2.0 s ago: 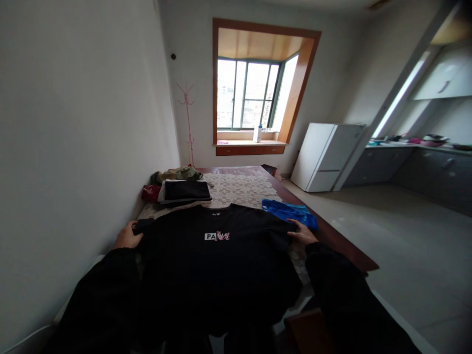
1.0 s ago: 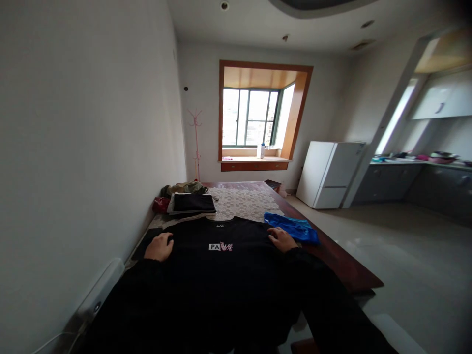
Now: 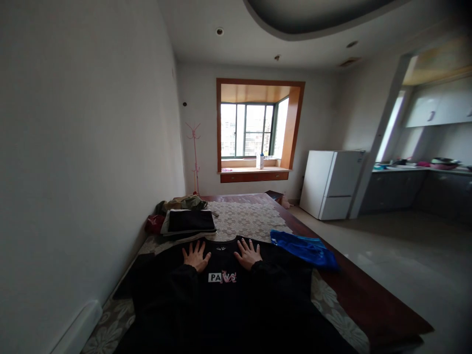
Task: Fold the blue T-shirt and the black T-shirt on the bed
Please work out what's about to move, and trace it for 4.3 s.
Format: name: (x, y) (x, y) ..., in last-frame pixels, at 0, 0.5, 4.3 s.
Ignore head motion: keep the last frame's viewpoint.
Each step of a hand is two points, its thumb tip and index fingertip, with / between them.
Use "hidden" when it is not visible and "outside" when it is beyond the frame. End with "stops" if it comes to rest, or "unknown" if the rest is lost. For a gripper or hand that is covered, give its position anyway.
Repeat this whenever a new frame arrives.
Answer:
black T-shirt with chest logo: (222, 305) (223, 304) (225, 323)
left hand: (210, 253)/(204, 243) (214, 251)/(210, 240) (135, 284)/(132, 278)
right hand: (234, 253)/(237, 242) (228, 256)/(224, 244) (307, 267)/(314, 272)

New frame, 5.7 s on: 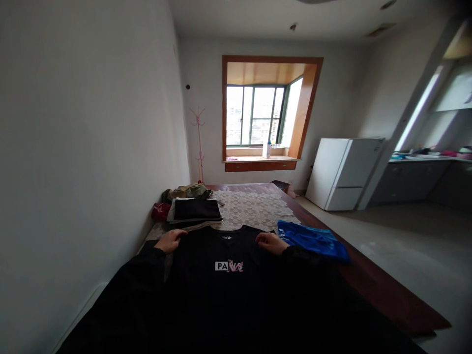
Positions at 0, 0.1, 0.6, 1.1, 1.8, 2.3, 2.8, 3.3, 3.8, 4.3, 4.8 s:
black T-shirt with chest logo: (229, 295) (229, 296) (224, 291) (232, 294) (224, 291) (223, 292) (232, 292) (227, 300) (230, 302) (220, 291) (222, 294)
left hand: (182, 241)/(188, 236) (180, 242)/(186, 238) (181, 237)/(179, 235) (174, 294)/(174, 282) (155, 295)/(162, 291) (154, 296)/(165, 289) (169, 283)/(177, 276) (194, 257)/(191, 244) (251, 261)/(247, 250) (255, 245)/(255, 246) (256, 245)/(256, 242)
right hand: (259, 244)/(255, 244) (246, 247)/(244, 247) (202, 244)/(203, 243) (195, 244)/(197, 239) (174, 238)/(175, 239) (173, 240)/(173, 236) (164, 267)/(166, 250) (248, 240)/(240, 235) (274, 240)/(269, 235) (282, 275)/(274, 259) (264, 256)/(260, 244)

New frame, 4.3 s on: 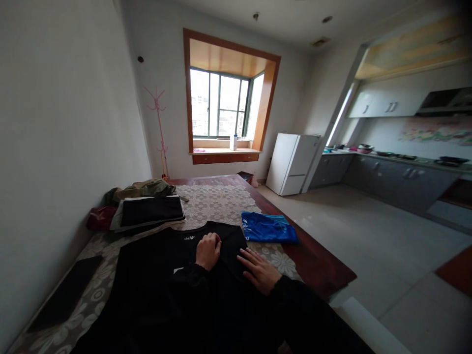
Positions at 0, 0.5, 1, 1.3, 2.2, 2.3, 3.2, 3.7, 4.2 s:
right hand: (245, 266)/(238, 251) (228, 250)/(225, 238) (223, 241)/(218, 239) (229, 233)/(225, 231) (239, 229)/(240, 229) (240, 228)/(240, 228) (264, 265)/(266, 270) (269, 278)/(255, 262) (260, 274)/(248, 255)

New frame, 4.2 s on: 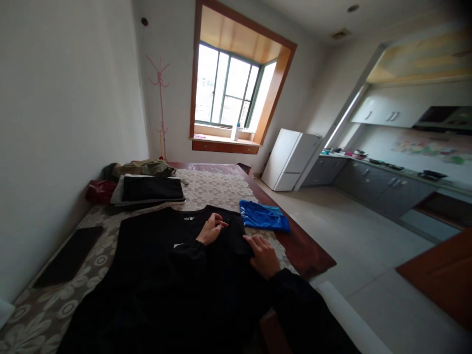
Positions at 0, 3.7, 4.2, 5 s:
right hand: (254, 255)/(245, 238) (264, 259)/(259, 259) (266, 260)/(260, 261) (260, 258)/(247, 243)

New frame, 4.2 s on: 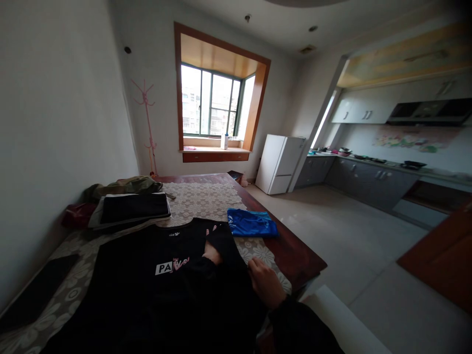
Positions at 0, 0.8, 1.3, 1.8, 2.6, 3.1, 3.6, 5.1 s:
right hand: (252, 272)/(247, 273) (247, 269)/(233, 255) (247, 270)/(238, 267) (242, 270)/(235, 265) (211, 241)/(217, 229) (210, 237)/(221, 227) (210, 237)/(222, 227) outside

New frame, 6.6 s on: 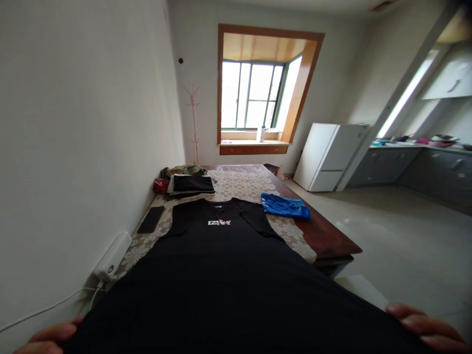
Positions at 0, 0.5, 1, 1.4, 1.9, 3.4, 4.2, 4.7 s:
black T-shirt with chest logo: (222, 256) (223, 251) (223, 233) (221, 233) (221, 237) (220, 231) (221, 246) (220, 234)

